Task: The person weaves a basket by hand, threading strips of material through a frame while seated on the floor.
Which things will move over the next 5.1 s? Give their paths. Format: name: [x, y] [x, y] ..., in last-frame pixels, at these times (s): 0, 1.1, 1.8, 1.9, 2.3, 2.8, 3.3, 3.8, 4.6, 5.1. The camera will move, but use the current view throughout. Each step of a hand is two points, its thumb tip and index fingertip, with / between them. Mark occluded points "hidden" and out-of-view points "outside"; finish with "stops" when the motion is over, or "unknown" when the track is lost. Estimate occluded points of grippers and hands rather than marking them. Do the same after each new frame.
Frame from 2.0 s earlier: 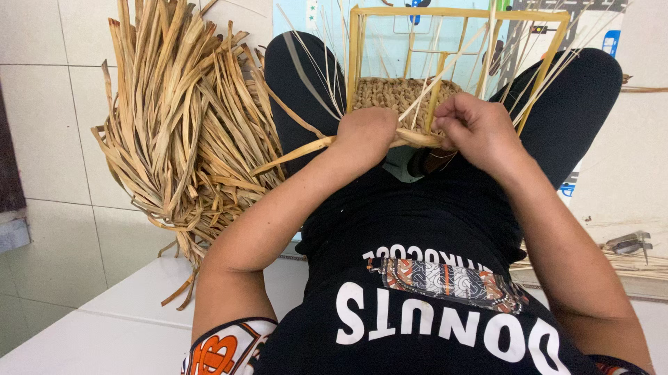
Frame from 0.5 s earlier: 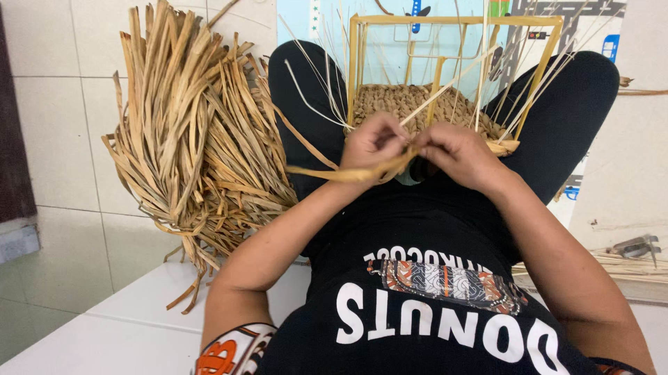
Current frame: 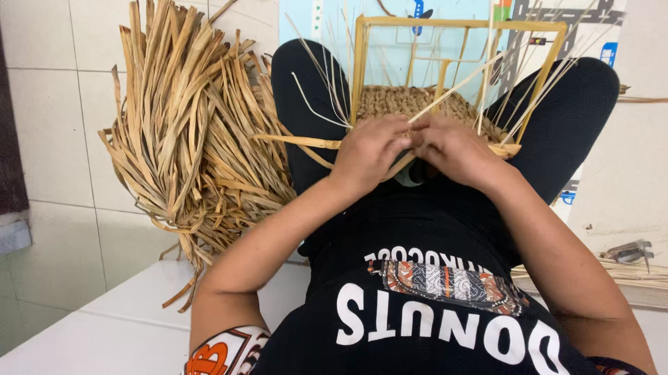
partly woven basket with yellow frame: [447, 92] [451, 87] [450, 89] [448, 90] [450, 90] [449, 88] [451, 89] [451, 91] [463, 86] [464, 85]
left hand: [403, 134]/[404, 125] [385, 134]/[385, 131] [370, 139]/[365, 137] [375, 135]/[374, 135] [386, 147]/[405, 154] [398, 136]/[361, 77] [376, 133]/[381, 117] [370, 144]/[370, 139] [380, 131]/[377, 130] [373, 143]/[377, 135]
right hand: [417, 154]/[413, 147] [407, 141]/[412, 124] [407, 141]/[417, 139] [407, 145]/[416, 141] [399, 136]/[404, 134] [399, 139]/[398, 131] [395, 147]/[399, 144] [398, 144]/[404, 142] [421, 124]/[425, 128] [396, 146]/[396, 132]

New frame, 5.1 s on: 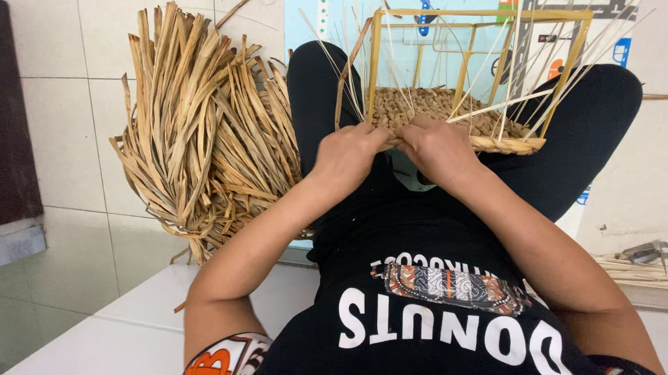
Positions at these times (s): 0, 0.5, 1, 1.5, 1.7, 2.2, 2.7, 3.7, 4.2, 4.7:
partly woven basket with yellow frame: [468, 85] [465, 83] [461, 86] [467, 80] [463, 82] [463, 83] [459, 88] [447, 79] [447, 84] [453, 81]
left hand: [377, 145]/[381, 136] [363, 163]/[363, 149] [395, 127]/[402, 98] [366, 106]/[370, 115] [361, 158]/[381, 162] [384, 134]/[386, 127] [355, 189]/[360, 179] [272, 134]/[268, 137] [269, 131]/[270, 125] [280, 126]/[275, 123]
right hand: [400, 147]/[400, 134] [401, 142]/[413, 138] [407, 151]/[412, 147] [408, 146]/[407, 140] [393, 134]/[399, 128] [399, 138]/[398, 135] [404, 125]/[399, 118] [444, 143]/[446, 123] [431, 152]/[428, 134] [433, 155]/[429, 141]

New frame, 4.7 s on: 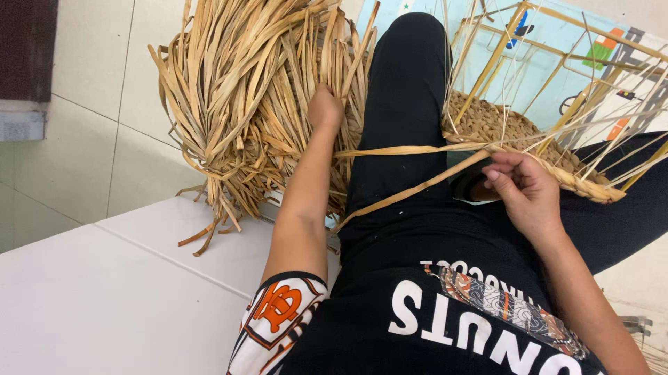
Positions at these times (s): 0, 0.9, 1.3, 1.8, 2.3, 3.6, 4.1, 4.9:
partly woven basket with yellow frame: [548, 106] [550, 105] [552, 104] [560, 106] [560, 106] [561, 114] [559, 117] [558, 111]
long dried water hyacinth strip: [325, 68] [342, 62] [340, 58] [536, 152] [442, 110] [362, 131] [358, 124] [363, 131]
left hand: [335, 98]/[331, 93] [347, 95]/[343, 93] [349, 88]/[344, 90] [438, 129]/[442, 122] [310, 75]/[312, 56] [490, 147]/[481, 135] [465, 121]/[465, 119] [459, 110]/[461, 88]
right hand: [494, 174]/[495, 159] [493, 176]/[494, 161] [494, 177]/[494, 162] [632, 207]/[656, 154] [659, 170]/[667, 160] [499, 124]/[498, 128] [505, 124]/[506, 127] [484, 128]/[488, 127]

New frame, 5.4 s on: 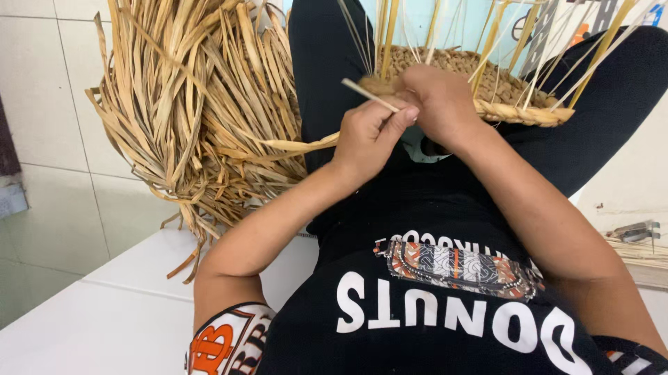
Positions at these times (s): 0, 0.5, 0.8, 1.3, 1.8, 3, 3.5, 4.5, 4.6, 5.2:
long dried water hyacinth strip: [297, 146] [289, 148] [289, 147] [258, 112] [282, 64] [393, 18] [323, 60] [249, 123] [233, 129] [519, 126]
left hand: [409, 115]/[411, 114] [382, 105]/[376, 97] [370, 102]/[379, 91] [369, 96]/[365, 96] [268, 76]/[267, 67] [366, 75]/[364, 70] [352, 114]/[352, 101] [143, 143]/[159, 139] [106, 156]/[125, 150] [383, 130]/[367, 105]
right hand: [402, 95]/[402, 88] [400, 97]/[397, 94] [406, 78]/[404, 87] [411, 84]/[409, 82] [382, 99]/[393, 95] [383, 90]/[385, 92] [297, 118]/[307, 104] [379, 83]/[377, 77] [357, 85]/[353, 80] [419, 126]/[419, 117]

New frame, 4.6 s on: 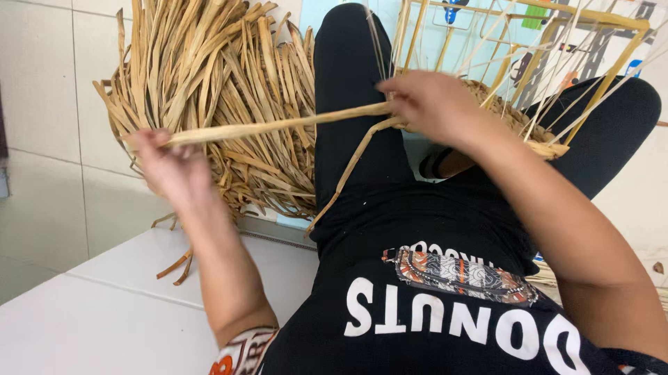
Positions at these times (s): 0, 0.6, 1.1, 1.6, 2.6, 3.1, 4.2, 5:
long dried water hyacinth strip: [261, 127] [532, 154] [494, 206] [486, 240] [507, 255] [505, 248] [483, 228] [533, 192]
left hand: [130, 139]/[149, 135] [399, 145]/[386, 120] [393, 132]/[392, 128] [399, 105]/[402, 104] [417, 121]/[417, 115] [415, 124]/[413, 115] [419, 111]/[414, 101] [435, 121]/[434, 121]
right hand: [385, 100]/[381, 94] [437, 144]/[438, 136] [421, 160]/[421, 147] [432, 140]/[429, 129] [428, 169]/[420, 163] [432, 126]/[424, 107] [558, 190]/[556, 178] [475, 110]/[475, 114]

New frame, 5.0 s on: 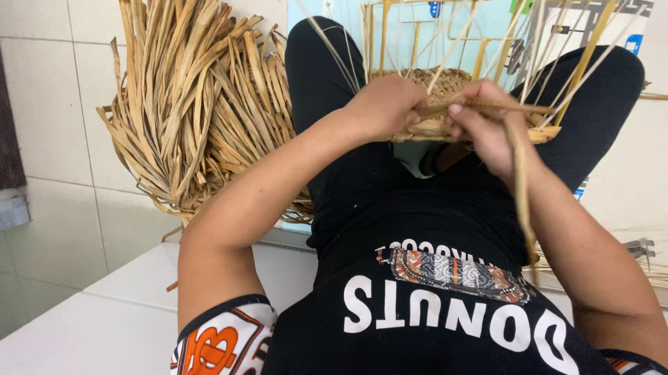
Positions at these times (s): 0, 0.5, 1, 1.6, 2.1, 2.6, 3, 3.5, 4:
long dried water hyacinth strip: [520, 182] [471, 188] [491, 187] [479, 186] [450, 149] [512, 146] [513, 137] [530, 122] [546, 110]
left hand: [416, 120]/[415, 120] [405, 109]/[401, 105] [410, 114]/[408, 114] [408, 124]/[400, 110] [417, 130]/[421, 123] [420, 128]/[417, 121] [414, 141]/[422, 132] [436, 111]/[436, 109] [436, 121]/[434, 117]
right hand: [453, 106]/[454, 109] [442, 113]/[428, 123] [534, 98]/[547, 71] [440, 147]/[452, 148] [449, 162]/[460, 155] [446, 111]/[438, 97] [418, 104]/[419, 92] [473, 141]/[459, 143] [450, 164]/[433, 144]

